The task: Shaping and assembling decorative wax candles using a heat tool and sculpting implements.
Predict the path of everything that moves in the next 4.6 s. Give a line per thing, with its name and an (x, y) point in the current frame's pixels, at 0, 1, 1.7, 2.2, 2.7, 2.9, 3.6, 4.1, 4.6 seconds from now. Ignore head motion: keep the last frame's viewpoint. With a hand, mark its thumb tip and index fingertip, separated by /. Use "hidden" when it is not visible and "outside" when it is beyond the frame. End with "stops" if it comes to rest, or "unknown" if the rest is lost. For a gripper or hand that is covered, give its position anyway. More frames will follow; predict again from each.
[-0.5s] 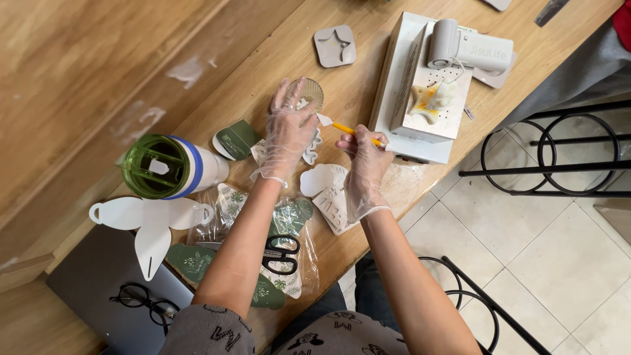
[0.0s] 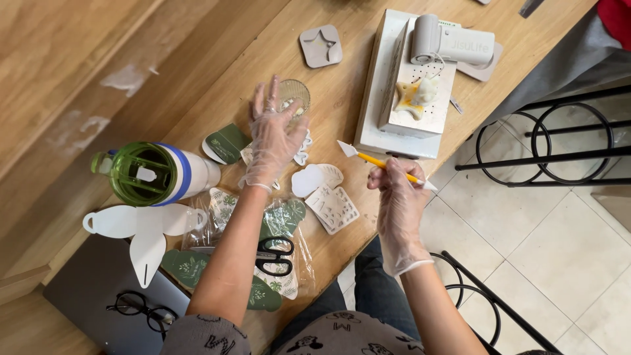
yellow sculpting tool with white tips: (386, 166) (444, 184) (470, 186) (474, 191) (485, 195) (488, 199) (362, 101) (412, 179) (432, 211)
left hand: (309, 114)/(302, 99) (259, 100)/(269, 92) (273, 118)/(299, 97) (254, 92)/(290, 75) (243, 101)/(290, 75) (214, 130)/(256, 101) (208, 149)/(246, 120) (224, 159)/(270, 125) (284, 221)/(277, 141)
right hand: (392, 158)/(396, 166) (449, 179)/(455, 188) (477, 180)/(483, 187) (485, 182)/(482, 187) (494, 189)/(495, 193) (493, 191)/(496, 197) (348, 97)/(342, 99) (425, 172)/(417, 169) (449, 201)/(436, 201)

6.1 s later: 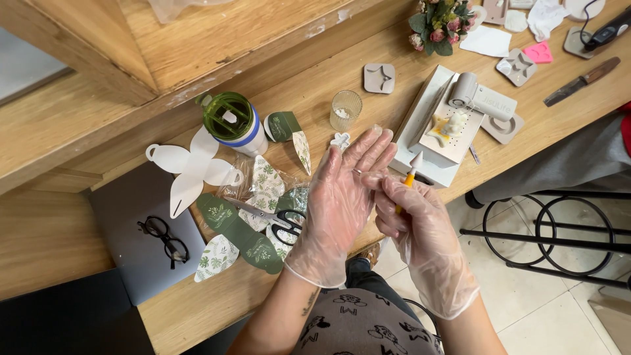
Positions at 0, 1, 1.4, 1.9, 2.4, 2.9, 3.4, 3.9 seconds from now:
yellow sculpting tool with white tips: (405, 190) (404, 196) (405, 203) (412, 205) (432, 207) (449, 215) (455, 216) (447, 222)
left hand: (332, 147)/(377, 129) (339, 145)/(384, 130) (374, 170)/(394, 148) (392, 185)/(393, 170) (367, 169)/(365, 159) (342, 132)/(345, 121) (348, 147)/(355, 124) (232, 229)/(266, 203)
right hand: (389, 180)/(368, 182) (385, 193)/(377, 194) (406, 193)/(388, 185) (413, 200)/(391, 185) (429, 197)/(404, 176) (449, 201)/(427, 182) (454, 204)/(431, 185) (440, 208)/(416, 197)

